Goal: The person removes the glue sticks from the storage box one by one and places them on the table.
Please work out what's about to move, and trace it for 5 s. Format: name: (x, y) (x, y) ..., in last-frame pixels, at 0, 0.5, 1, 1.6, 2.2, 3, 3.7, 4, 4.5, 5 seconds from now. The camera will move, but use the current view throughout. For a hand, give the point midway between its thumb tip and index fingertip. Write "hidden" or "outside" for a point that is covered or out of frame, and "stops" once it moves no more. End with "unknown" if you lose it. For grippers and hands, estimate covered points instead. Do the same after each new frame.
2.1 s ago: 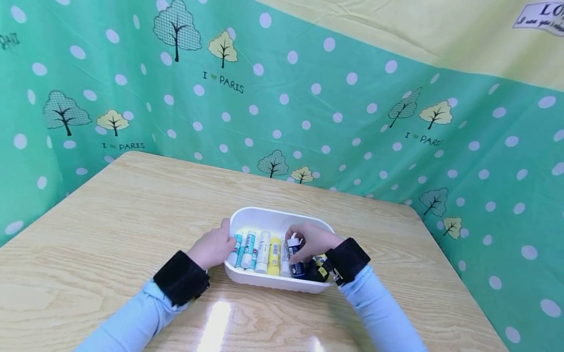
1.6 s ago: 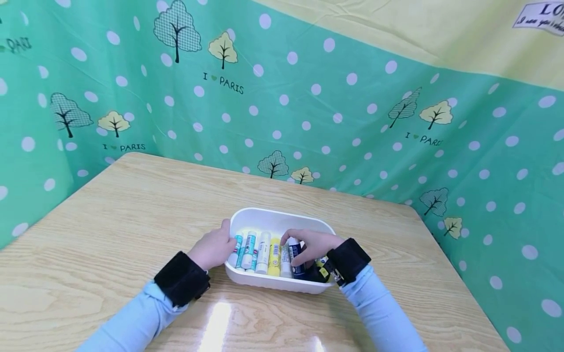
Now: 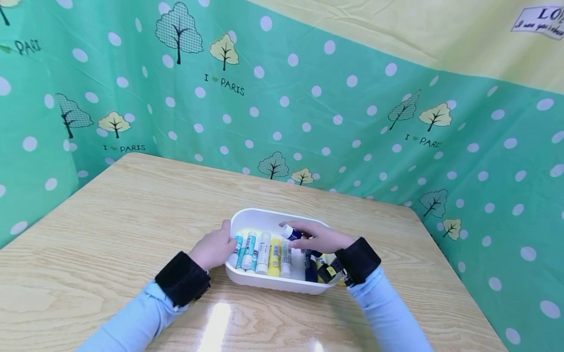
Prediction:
navy glue stick with white end: (302, 241) (323, 236) (353, 244) (384, 252) (380, 262) (376, 266) (374, 267) stops
right hand: (281, 235) (311, 232) (344, 243) (378, 240) (374, 252) (369, 255) stops

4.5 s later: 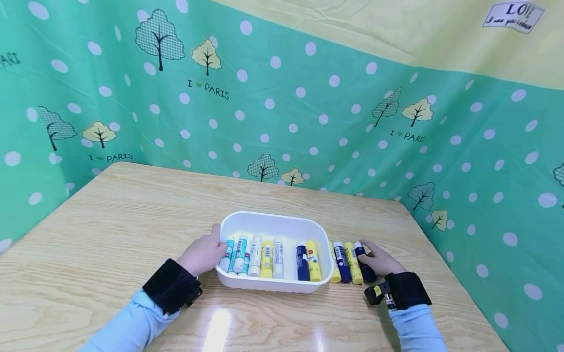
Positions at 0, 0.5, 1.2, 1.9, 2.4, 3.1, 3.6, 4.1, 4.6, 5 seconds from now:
right hand: (359, 251) (359, 252) (360, 248) (363, 243) (364, 243) (366, 245) (366, 247) (362, 230) (313, 203) (272, 215)

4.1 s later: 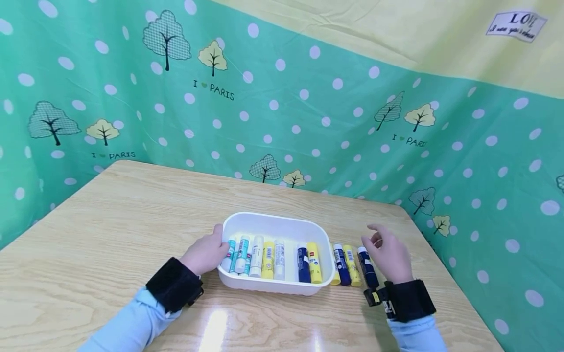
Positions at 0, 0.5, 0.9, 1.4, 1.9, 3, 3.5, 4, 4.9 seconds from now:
white glue stick: (280, 260) (280, 260) (280, 260) (280, 260) (281, 261) (284, 260) (285, 256) (289, 239) (353, 236)
right hand: (364, 233) (317, 205) (275, 216) (270, 246) (269, 251) (270, 251) (270, 242) (275, 223) (343, 222)

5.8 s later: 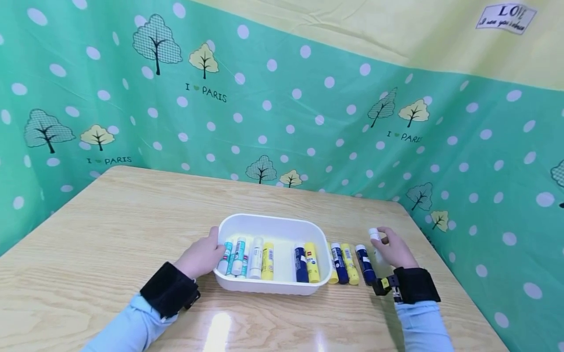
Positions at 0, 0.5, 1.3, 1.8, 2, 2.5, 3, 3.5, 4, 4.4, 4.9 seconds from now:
white glue stick: (379, 249) (379, 258) (376, 263) stops
right hand: (374, 236) (375, 248) (374, 254) (373, 254) (373, 254) (373, 251) (376, 231) (331, 218) (272, 225) unknown

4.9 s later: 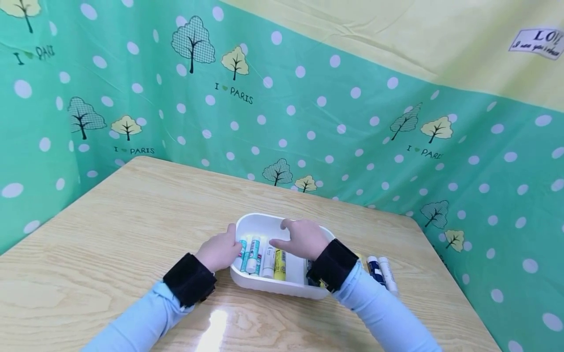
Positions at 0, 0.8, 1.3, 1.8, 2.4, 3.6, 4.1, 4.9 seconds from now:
yellow glue stick: (280, 263) (281, 261) (289, 261) (290, 261) (294, 256) (319, 243) (354, 251) (403, 262)
right hand: (272, 237) (272, 256) (275, 258) (277, 258) (278, 248) (305, 232) (345, 237) (399, 250)

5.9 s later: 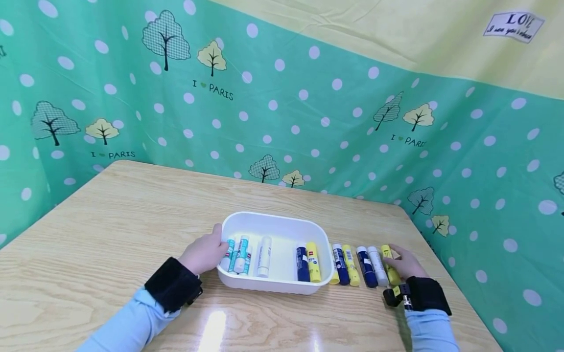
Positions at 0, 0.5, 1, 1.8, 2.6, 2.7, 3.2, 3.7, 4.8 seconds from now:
right hand: (387, 255) (386, 256) (386, 257) (384, 257) (367, 230) (356, 230) (324, 239) (318, 243) (321, 247)

